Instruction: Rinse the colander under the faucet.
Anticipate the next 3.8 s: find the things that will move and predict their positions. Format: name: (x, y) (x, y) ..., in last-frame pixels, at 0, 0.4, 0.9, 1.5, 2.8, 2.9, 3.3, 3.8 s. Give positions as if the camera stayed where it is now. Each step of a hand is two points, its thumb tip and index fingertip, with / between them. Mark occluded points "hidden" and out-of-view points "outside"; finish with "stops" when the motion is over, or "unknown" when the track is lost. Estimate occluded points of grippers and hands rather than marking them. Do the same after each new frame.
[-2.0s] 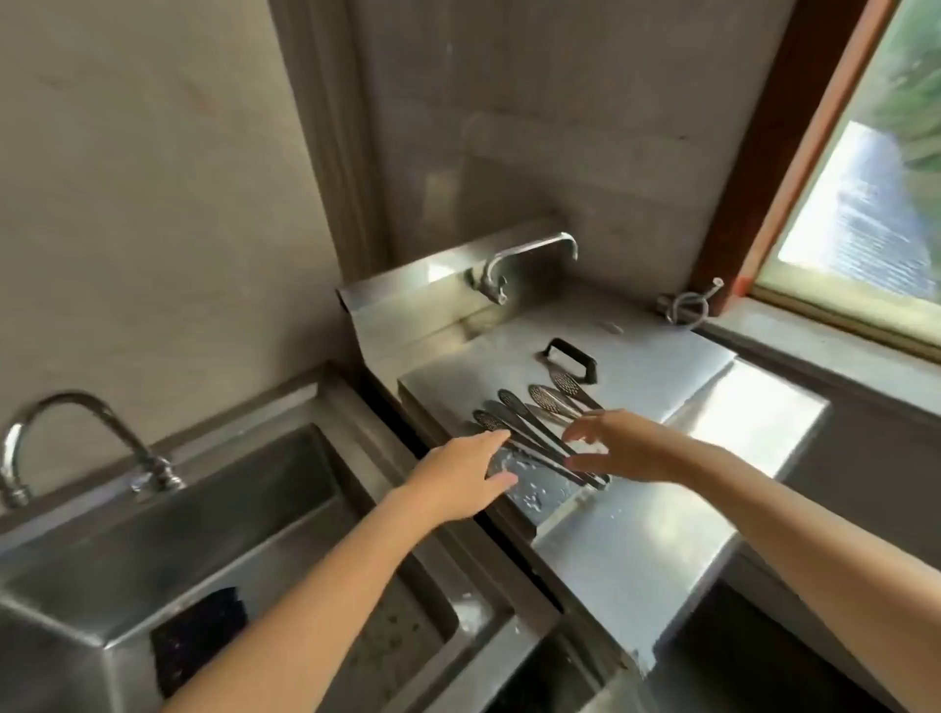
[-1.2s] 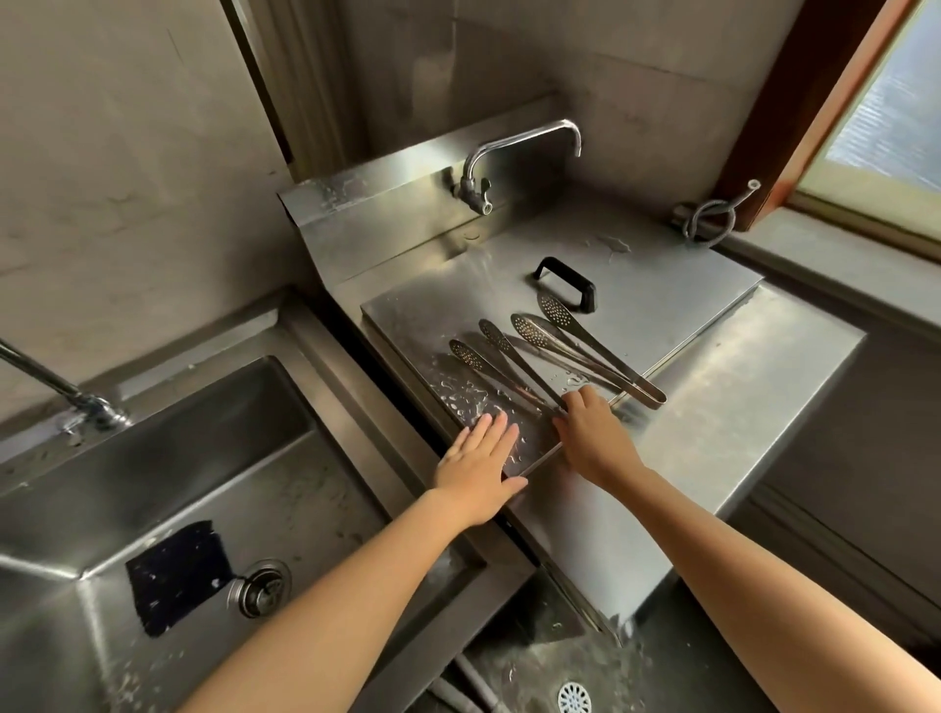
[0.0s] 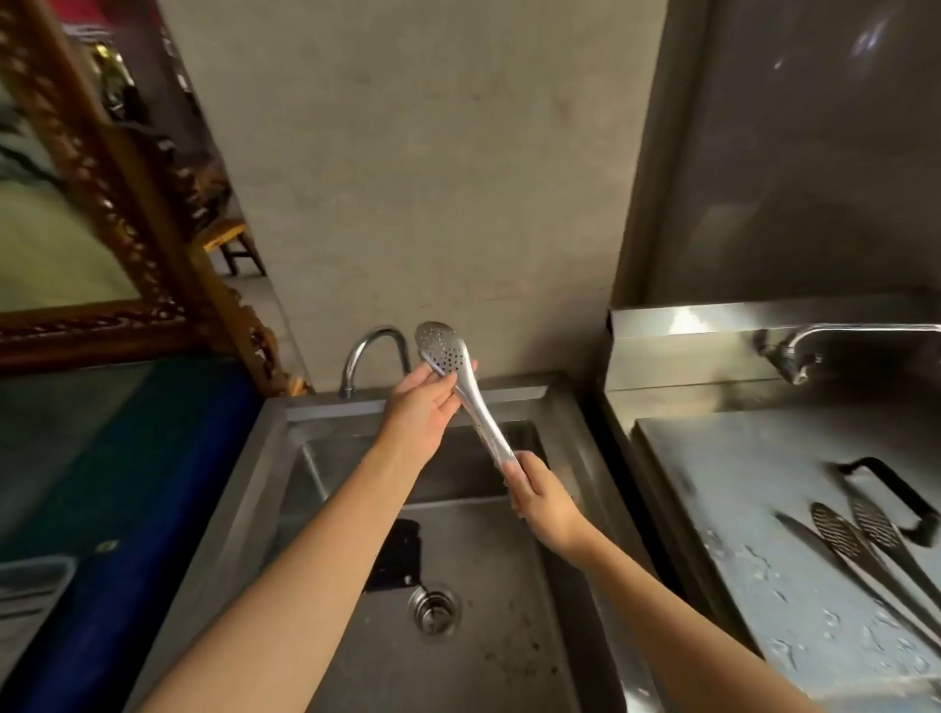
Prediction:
perforated steel tongs: (470, 394) (365, 412) (333, 460) (380, 466) (383, 481) stops
left hand: (457, 378)/(458, 352) (347, 390)/(350, 362) (299, 402)/(310, 404) (361, 415)/(366, 420) (363, 425)/(366, 429) (361, 424)/(364, 428) (357, 425)/(361, 428) (363, 429)/(369, 433)
right hand: (500, 459)/(496, 471) (387, 461)/(384, 478) (353, 504)/(349, 517) (382, 507)/(382, 517) (406, 421)/(400, 401) (409, 420)/(400, 401) (409, 417)/(400, 404) (376, 466)/(374, 469)

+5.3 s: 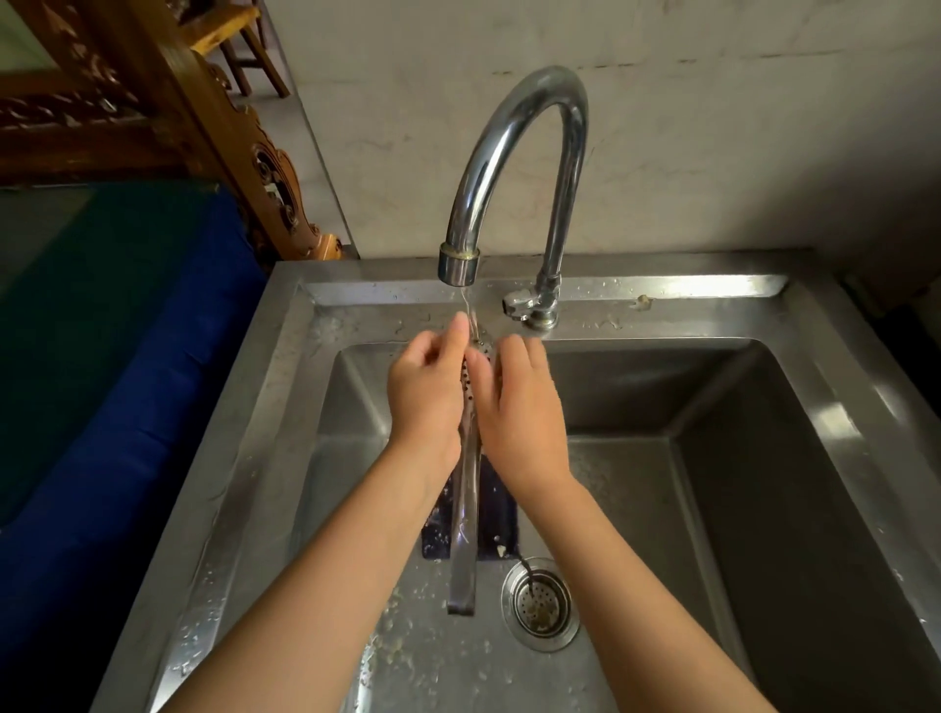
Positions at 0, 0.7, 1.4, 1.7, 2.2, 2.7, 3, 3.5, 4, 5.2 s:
perforated steel tongs: (466, 478) (499, 466) (490, 471) (482, 475) (500, 486) (482, 496) (457, 475) (476, 405) (496, 412) (509, 429)
left hand: (460, 313)/(475, 343) (461, 322)/(491, 335) (458, 325)/(476, 361) (451, 303)/(478, 329) (469, 329)/(498, 354) (456, 319)/(492, 355) (447, 294)/(470, 341) (441, 267)/(465, 274) (482, 333)/(506, 335) (505, 343)/(507, 344)
right hand: (472, 348)/(484, 371) (481, 301)/(473, 343) (471, 298)/(465, 356) (469, 302)/(463, 358) (489, 311)/(486, 372) (475, 332)/(475, 371) (467, 323)/(462, 362) (480, 462)/(468, 503) (504, 463)/(499, 517) (522, 466)/(519, 523)

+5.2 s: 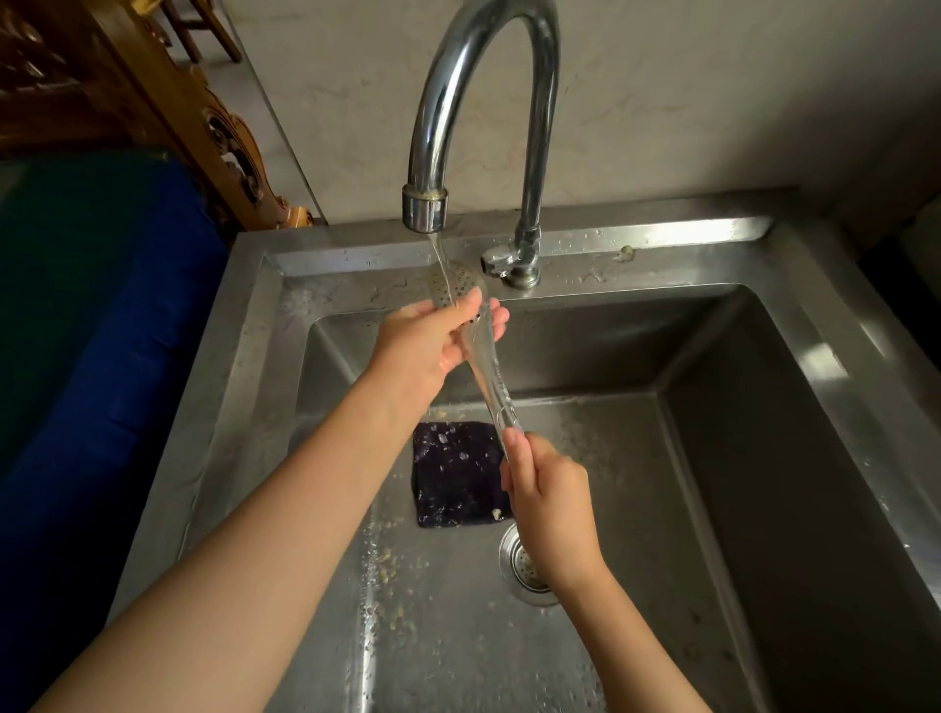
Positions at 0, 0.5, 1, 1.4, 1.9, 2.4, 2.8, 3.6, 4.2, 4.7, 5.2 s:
perforated steel tongs: (494, 390) (488, 414) (490, 400) (496, 412) (498, 404) (492, 389) (498, 390) (487, 380) (477, 368) (481, 385) (456, 356)
left hand: (484, 300)/(487, 302) (431, 270)/(451, 314) (441, 282)/(467, 299) (453, 279)/(467, 273) (487, 344)/(497, 338) (470, 269)/(477, 270) (496, 335)/(501, 330) (448, 249)/(476, 258) (486, 316)/(505, 318) (524, 363)/(485, 403) (494, 339)/(460, 368)
right hand: (509, 426)/(509, 483) (533, 453)/(517, 452) (510, 440)/(466, 474) (499, 462)/(498, 499) (500, 450)/(502, 488) (498, 452)/(499, 486) (502, 440)/(504, 479) (489, 438)/(497, 473) (483, 418)/(473, 460) (494, 453)/(486, 495) (471, 414)/(456, 470)

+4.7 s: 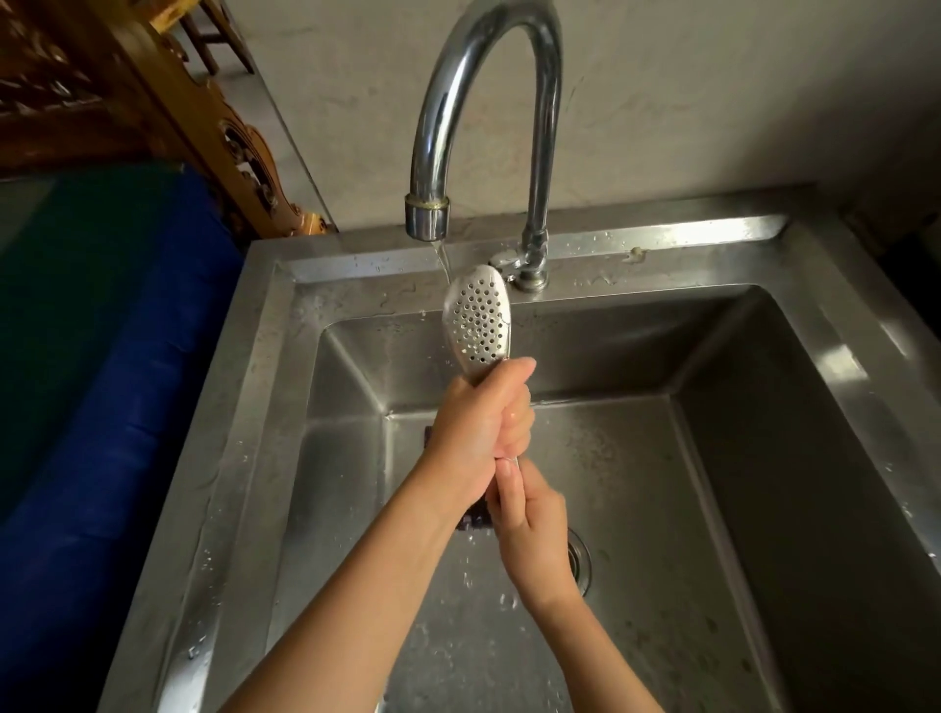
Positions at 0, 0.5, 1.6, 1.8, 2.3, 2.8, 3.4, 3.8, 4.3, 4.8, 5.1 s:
perforated steel tongs: (488, 390) (463, 361) (449, 304) (473, 308) (459, 262) (445, 246) (381, 291) (372, 232) (419, 273) (406, 252) (449, 294)
left hand: (531, 368)/(491, 407) (501, 343)/(466, 373) (441, 363)/(465, 400) (461, 413)/(470, 373) (414, 348)/(453, 392) (411, 266)/(452, 314) (356, 216)/(389, 242) (355, 175)/(413, 214) (408, 223)/(448, 225) (440, 273)/(463, 258) (444, 272)/(464, 267)
right hand: (502, 458)/(494, 500) (479, 418)/(465, 474) (479, 233)/(431, 306) (537, 206)/(476, 244) (446, 289)/(411, 309) (461, 306)/(438, 348) (450, 341)/(475, 401) (460, 331)/(444, 354) (467, 334)/(466, 342) (441, 254)/(457, 330) (456, 332)/(456, 363)

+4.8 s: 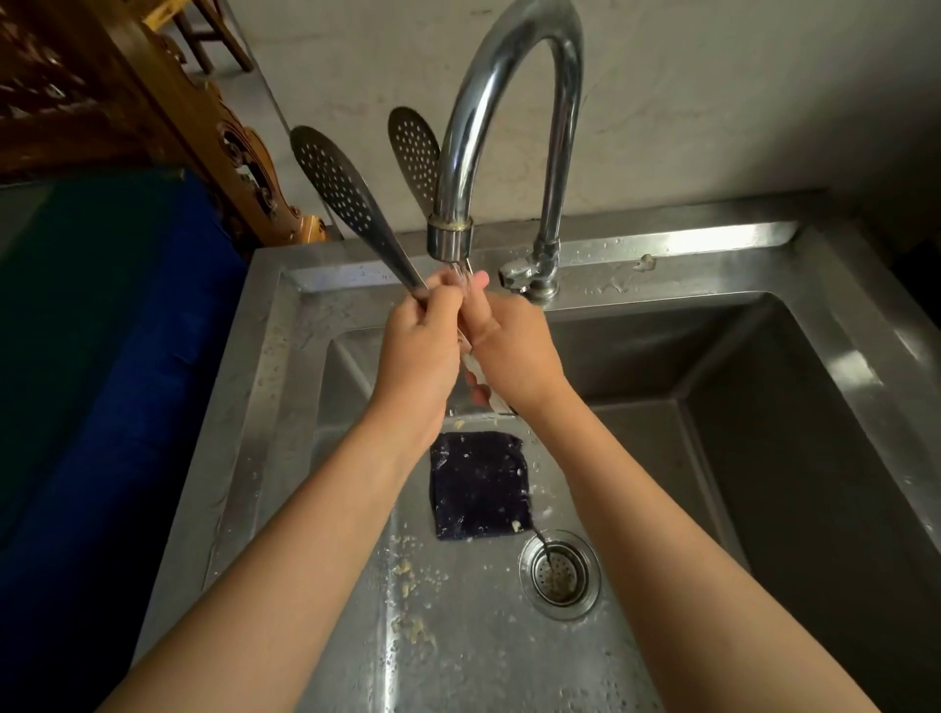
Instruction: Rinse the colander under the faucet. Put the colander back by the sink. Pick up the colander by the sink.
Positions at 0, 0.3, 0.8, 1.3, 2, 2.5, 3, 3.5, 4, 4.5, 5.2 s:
perforated steel tongs: (426, 272) (468, 312) (505, 381) (485, 455) (494, 503) (493, 502) (501, 496) (501, 514) stops
left hand: (454, 287)/(478, 272) (456, 285)/(477, 279) (525, 340)/(500, 344) (498, 465)/(485, 460) (506, 493)/(501, 489) (497, 483)/(494, 479) (524, 535)/(501, 496) (774, 581)/(741, 507) outside unknown
right hand: (456, 269)/(473, 347) (471, 348)/(470, 378) (504, 429)/(522, 463) (483, 516)/(499, 512) (579, 547)/(584, 498) (585, 553)/(589, 503) (583, 567)/(605, 513) (889, 689)/(908, 599) unknown

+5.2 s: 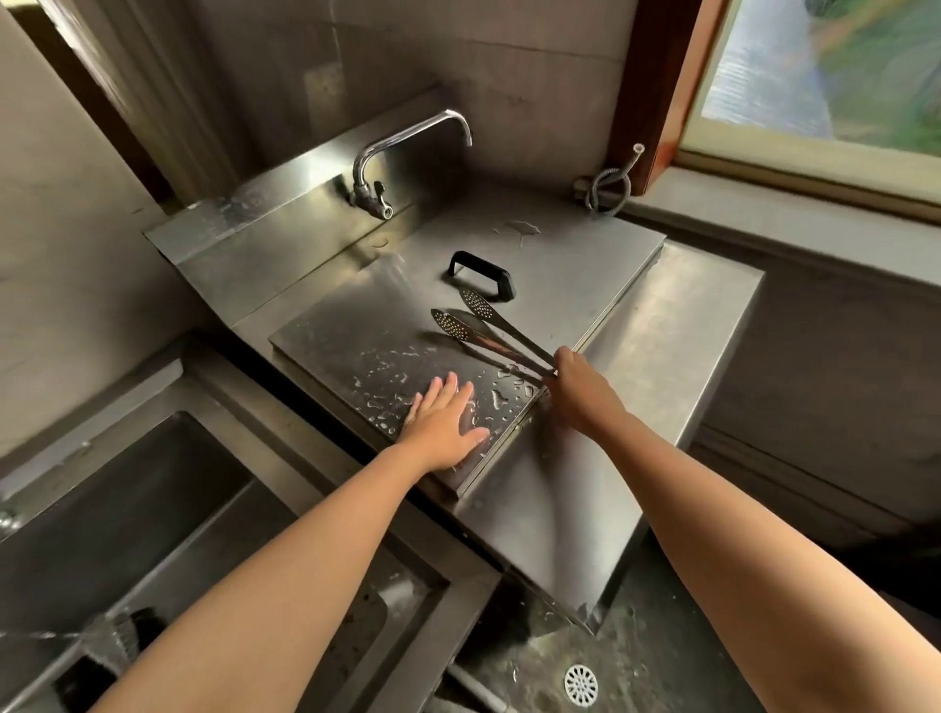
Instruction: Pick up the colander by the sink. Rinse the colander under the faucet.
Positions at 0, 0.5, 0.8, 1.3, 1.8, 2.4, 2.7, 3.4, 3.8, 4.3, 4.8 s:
perforated steel tongs: (507, 338) (350, 308) (110, 353) outside outside (5, 681) (33, 661) (10, 644) (13, 646) (10, 634) (1, 641)
left hand: (484, 424)/(467, 378) (297, 317)/(298, 304) (17, 345)/(25, 314) outside outside outside outside outside outside outside outside
right hand: (547, 375)/(558, 371) (400, 357)/(414, 358) (166, 412)/(189, 422) outside outside (36, 705)/outside (43, 692)/outside (20, 677)/(40, 700) (22, 681)/(44, 703) (15, 672)/(32, 699) (10, 674)/(38, 696)

